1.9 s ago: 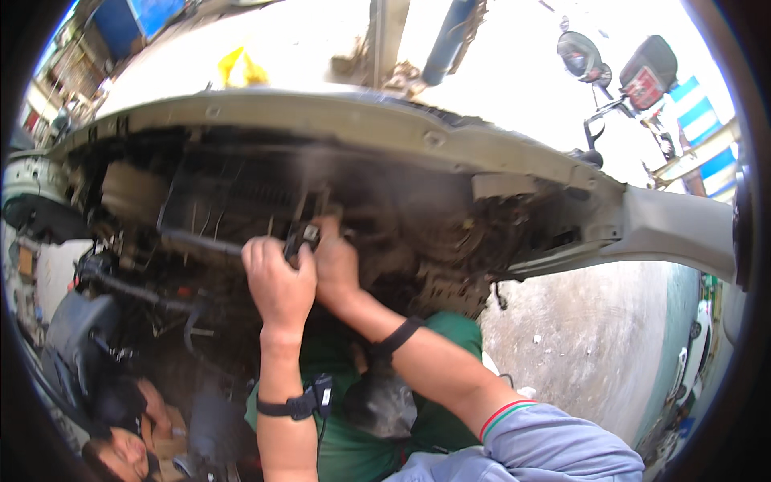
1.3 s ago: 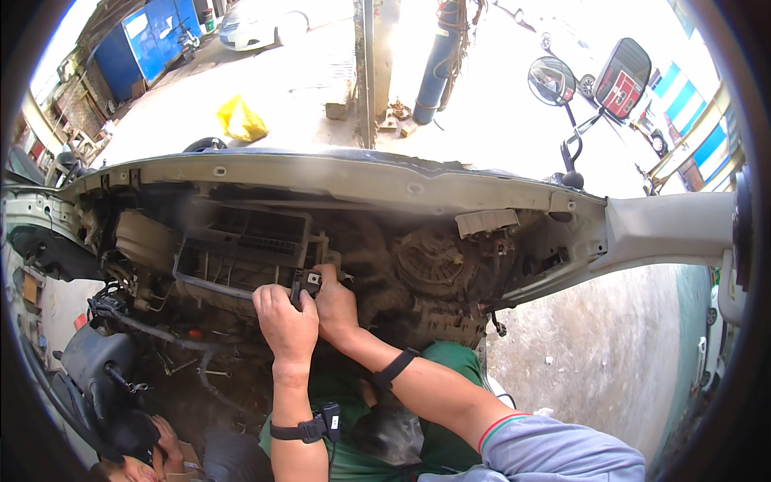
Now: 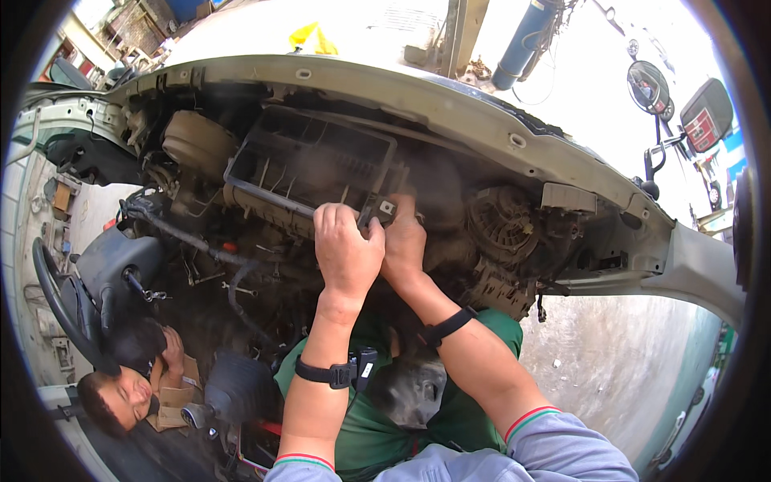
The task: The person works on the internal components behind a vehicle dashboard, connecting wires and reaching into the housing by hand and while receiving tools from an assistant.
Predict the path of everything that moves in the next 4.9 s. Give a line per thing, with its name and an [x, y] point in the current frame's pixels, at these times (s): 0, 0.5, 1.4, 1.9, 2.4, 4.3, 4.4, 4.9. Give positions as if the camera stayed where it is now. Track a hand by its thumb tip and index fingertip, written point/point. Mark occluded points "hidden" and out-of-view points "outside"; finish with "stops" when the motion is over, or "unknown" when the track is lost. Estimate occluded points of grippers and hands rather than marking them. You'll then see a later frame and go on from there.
thick black wiring harness: [277, 270] [277, 270] [277, 270] [277, 270] [277, 270] [264, 264] [257, 265] [285, 289]
left hand: [372, 220]/[358, 221] [369, 223]/[356, 223] [369, 220]/[359, 223] [373, 221]/[360, 222] [376, 220]/[360, 215] [283, 240]/[263, 242] [277, 244]/[258, 244] [301, 322]/[310, 315]
right hand: [371, 219]/[394, 200] [366, 220]/[393, 199] [368, 219]/[395, 198] [369, 219]/[395, 201] [373, 218]/[398, 201] [351, 225]/[395, 196] [355, 224]/[397, 194] [447, 217]/[457, 201]

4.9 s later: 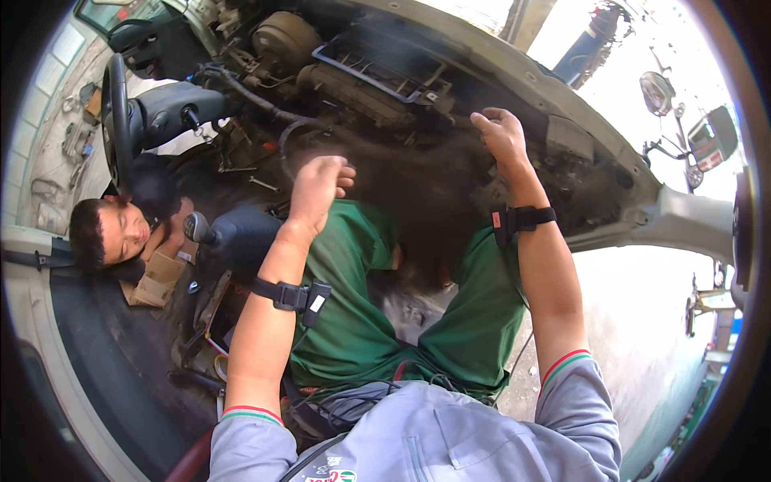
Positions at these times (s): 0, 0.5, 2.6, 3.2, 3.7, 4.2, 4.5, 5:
thick black wiring harness: [337, 131] [337, 131] [356, 142] [357, 141] [353, 140] [354, 136] stops
left hand: [340, 161]/[347, 164] [351, 164]/[359, 163] [345, 162]/[353, 164] [385, 182]/[388, 161] [378, 176]/[384, 161] [382, 182]/[387, 170] [381, 182]/[386, 173] [388, 158]/[379, 173]
right hand: [474, 116]/[483, 115] [487, 185]/[488, 189] [484, 170]/[495, 162] [485, 168]/[496, 161] [478, 159]/[486, 154] [423, 173]/[431, 187] [423, 164]/[429, 184] [424, 163]/[426, 182]

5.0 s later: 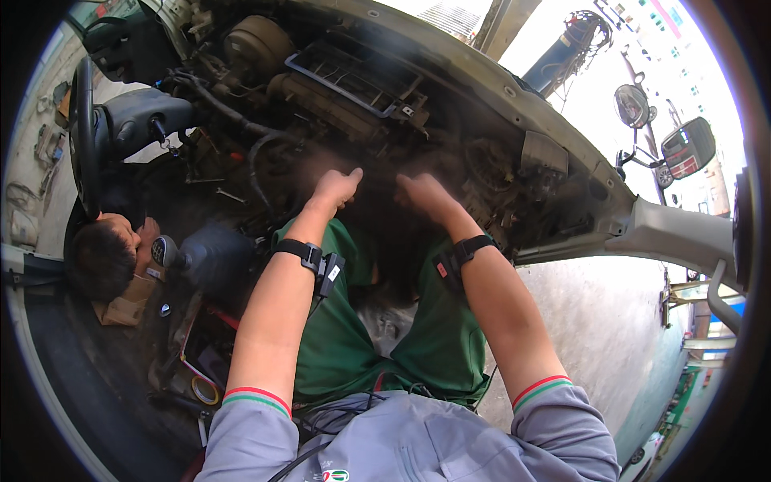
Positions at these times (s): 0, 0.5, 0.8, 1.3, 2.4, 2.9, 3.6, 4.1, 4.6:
left hand: [363, 172]/[353, 187] [358, 181]/[362, 192] [356, 186]/[361, 194] [358, 177]/[360, 191] [356, 181]/[358, 190] [358, 188]/[359, 193] [401, 182]/[380, 201] [576, 481]/outside [584, 476]/outside

